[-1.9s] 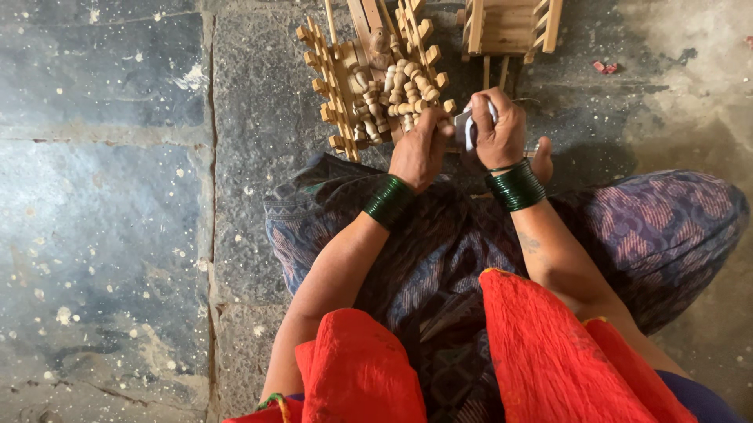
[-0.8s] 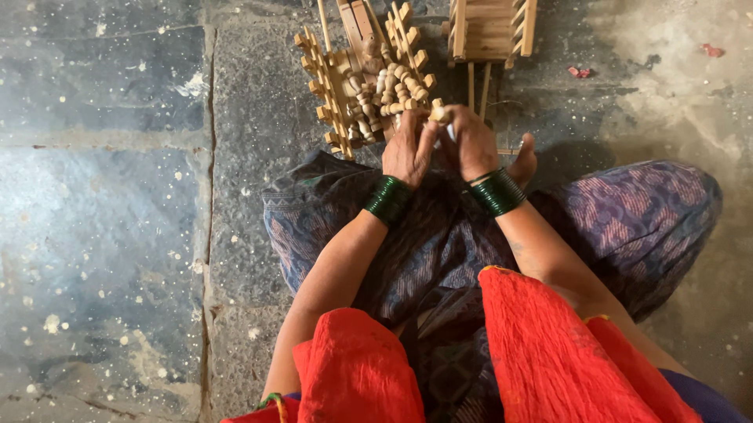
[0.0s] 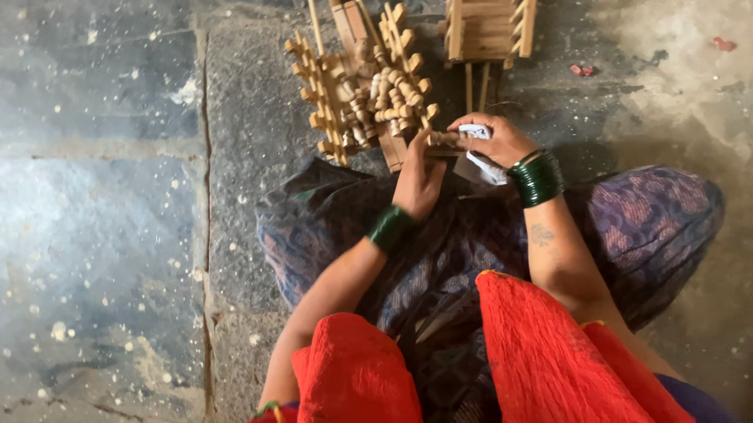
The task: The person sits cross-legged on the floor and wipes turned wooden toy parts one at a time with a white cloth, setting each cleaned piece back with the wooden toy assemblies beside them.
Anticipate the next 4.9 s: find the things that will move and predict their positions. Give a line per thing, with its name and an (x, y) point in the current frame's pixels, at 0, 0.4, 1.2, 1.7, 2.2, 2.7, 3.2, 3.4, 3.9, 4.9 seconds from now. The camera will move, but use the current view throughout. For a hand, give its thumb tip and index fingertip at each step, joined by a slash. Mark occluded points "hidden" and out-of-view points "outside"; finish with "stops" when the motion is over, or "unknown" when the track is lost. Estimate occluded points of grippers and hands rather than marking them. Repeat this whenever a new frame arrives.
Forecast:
white cloth: (481, 155) (489, 110) (488, 44) (467, 64) (406, 115) (445, 160) (428, 152) (428, 139) (487, 66) (484, 62)
turned wooden spindle: (446, 139) (479, 77) (483, 14) (478, 21) stops
left hand: (441, 162)/(431, 129) (411, 257)/(415, 239) (325, 257)/(310, 240) (331, 257)/(310, 239) (308, 264)/(278, 245) (334, 223)/(311, 202) (381, 145)/(371, 139) (396, 138)/(390, 136) (395, 98)/(413, 108) (429, 134)/(439, 129)
right hand: (457, 143)/(454, 133) (493, 82)/(491, 60) (487, 12)/outside (456, 41)/(460, 29) (399, 105)/(392, 91) (435, 134)/(427, 123) (421, 145)/(409, 133) (420, 132)/(410, 122) (521, 12)/(509, 15) (482, 51)/(490, 49)

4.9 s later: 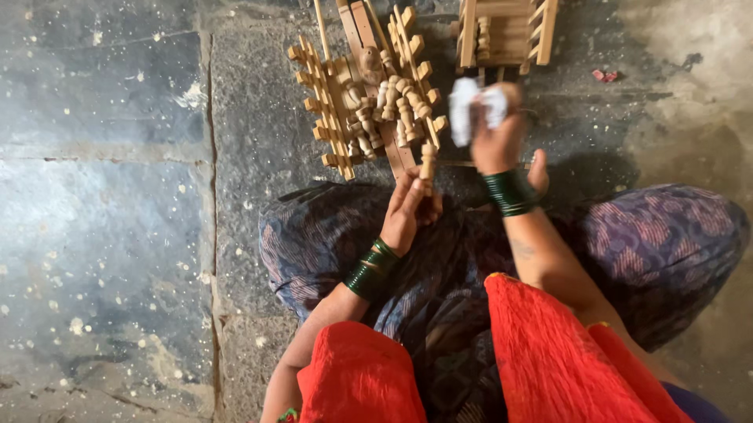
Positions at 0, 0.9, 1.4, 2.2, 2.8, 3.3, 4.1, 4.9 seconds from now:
white cloth: (475, 108) (391, 178) (386, 195) (402, 173) (420, 192) (413, 204) (535, 226) hidden
turned wooden spindle: (428, 168) (386, 181) (383, 199) (397, 162) (411, 178) (403, 182) (528, 204) hidden
left hand: (416, 182)/(428, 174) (372, 179)/(390, 157) (374, 183)/(394, 170) (394, 193)/(379, 184) (408, 208)/(398, 199) (405, 212)/(402, 206) (445, 274)/(431, 265) (464, 350)/(433, 318)
right hand: (474, 97)/(482, 96) (380, 173)/(385, 161) (374, 193)/(382, 182) (383, 180)/(390, 157) (401, 199)/(396, 182) (394, 205)/(391, 175) (523, 218)/(545, 178) unknown

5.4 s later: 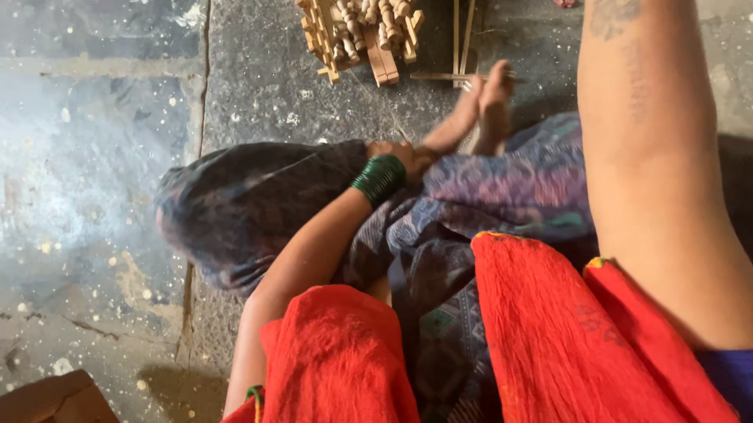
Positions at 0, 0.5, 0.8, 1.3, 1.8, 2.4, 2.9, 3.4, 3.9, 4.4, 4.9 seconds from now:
white cloth: hidden outside (441, 17) outside outside (509, 25) (495, 15) outside outside outside outside
turned wooden spindle: hidden hidden outside outside outside (435, 12) outside outside outside stops
left hand: (430, 157)/(407, 151) (429, 120)/(421, 113) outside outside outside (433, 24)/(435, 18) (439, 12)/(425, 10) (495, 60)/(506, 57) (500, 57)/(502, 56) (496, 71)/(499, 76) (475, 24)/(481, 27)

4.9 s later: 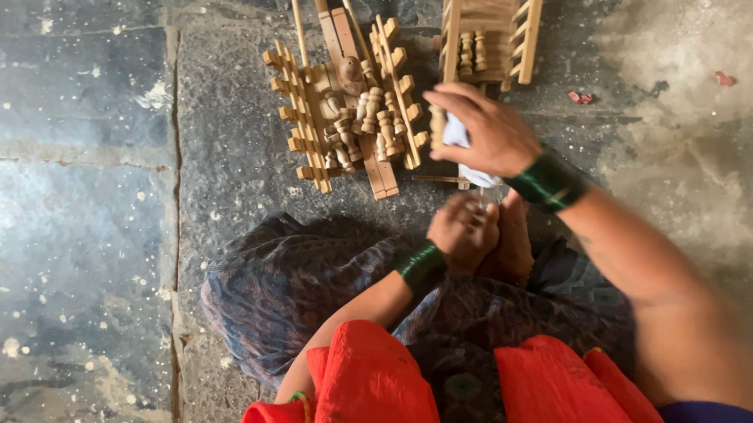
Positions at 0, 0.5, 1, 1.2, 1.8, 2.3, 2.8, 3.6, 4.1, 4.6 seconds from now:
white cloth: (466, 150) (460, 211) (435, 244) (425, 248) (467, 206) (436, 241) (475, 186) (462, 223) (485, 182) (455, 228)
pale turned wooden spindle: (438, 127) (451, 202) (455, 199) (467, 208) (450, 223) (453, 222) (457, 220) (452, 232) (464, 216) hidden
left hand: (472, 203)/(479, 196) (444, 197)/(440, 171) (424, 194)/(449, 187) (435, 205)/(460, 202) (420, 200)/(442, 201) (428, 199)/(451, 208) (428, 195)/(448, 202) (435, 201)/(453, 203) (450, 197)/(457, 192) (429, 201)/(453, 202)
right hand: (439, 160)/(433, 99) (441, 234)/(440, 188) (424, 264)/(411, 253) (414, 266)/(405, 249) (450, 189)/(449, 175) (466, 202)/(471, 202) (458, 171)/(458, 163) (444, 210)/(440, 195) (471, 165)/(475, 149) (442, 214)/(429, 209)

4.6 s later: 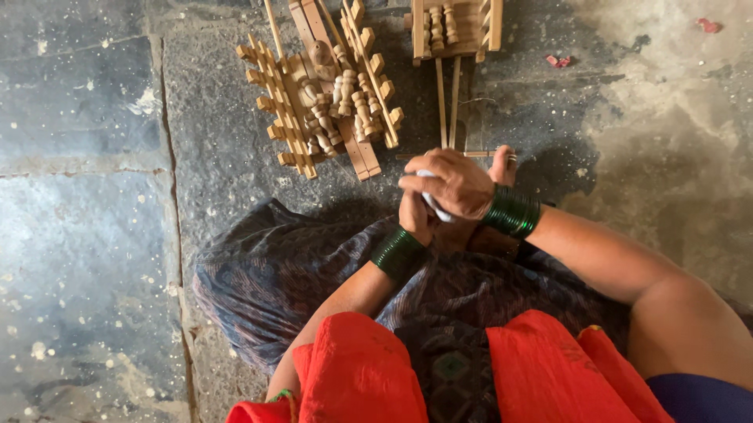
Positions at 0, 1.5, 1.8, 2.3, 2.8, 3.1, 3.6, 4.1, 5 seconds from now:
white cloth: (433, 196) (423, 196) (467, 142) (481, 205) (424, 191) (393, 174) (459, 58) (458, 54) (409, 114)
pale turned wooden spindle: hidden hidden (433, 186) (427, 184) (400, 131) (362, 105) outside outside (468, 19)
left hand: (412, 175)/(437, 175) (409, 178)/(424, 171) (410, 163)/(435, 165) (405, 157)/(428, 160) (388, 120)/(401, 113) (357, 104)/(367, 73) (435, 178)/(449, 169) (446, 186)/(454, 178) (421, 166)/(432, 163)
right hand: (420, 184)/(405, 178) (410, 196)/(399, 193) (454, 127)/(446, 106) (451, 212)/(432, 181) (410, 187)/(403, 156) (370, 159)/(355, 135) (459, 23)/(447, 12) (455, 17)/outside (389, 116)/(371, 59)

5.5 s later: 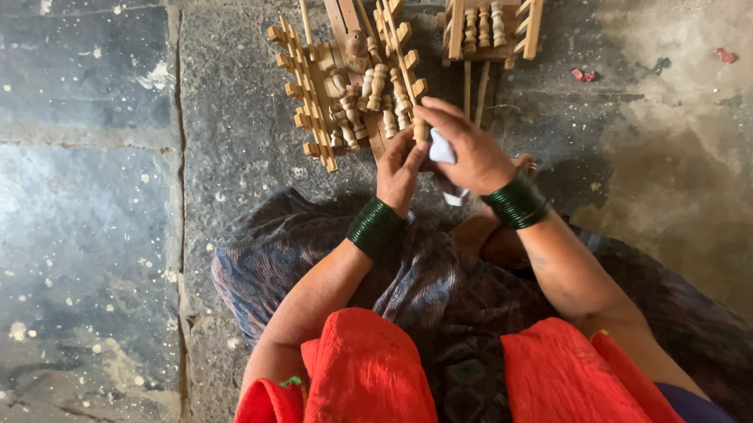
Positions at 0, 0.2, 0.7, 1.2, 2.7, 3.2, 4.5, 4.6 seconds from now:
white cloth: (445, 159) (489, 128) (430, 163) (436, 162) (464, 138) (471, 145) (433, 61) (407, 88)
turned wooden spindle: (420, 129) (425, 126) hidden hidden (447, 140) (448, 147) (477, 3) (477, 3)
left hand: (421, 143)/(419, 124) (417, 142)/(427, 124) (427, 161)/(435, 138) (422, 154)/(429, 139) (425, 149)/(431, 144) (436, 161)/(432, 152) (462, 205)/(469, 198) (464, 206)/(470, 198)
right hand: (434, 155)/(419, 109) (477, 104)/(487, 70) (425, 140)/(414, 126) (434, 141)/(423, 140) (454, 133)/(455, 104) (451, 144)/(446, 135) (424, 73)/(419, 37) (410, 102)/(390, 43)

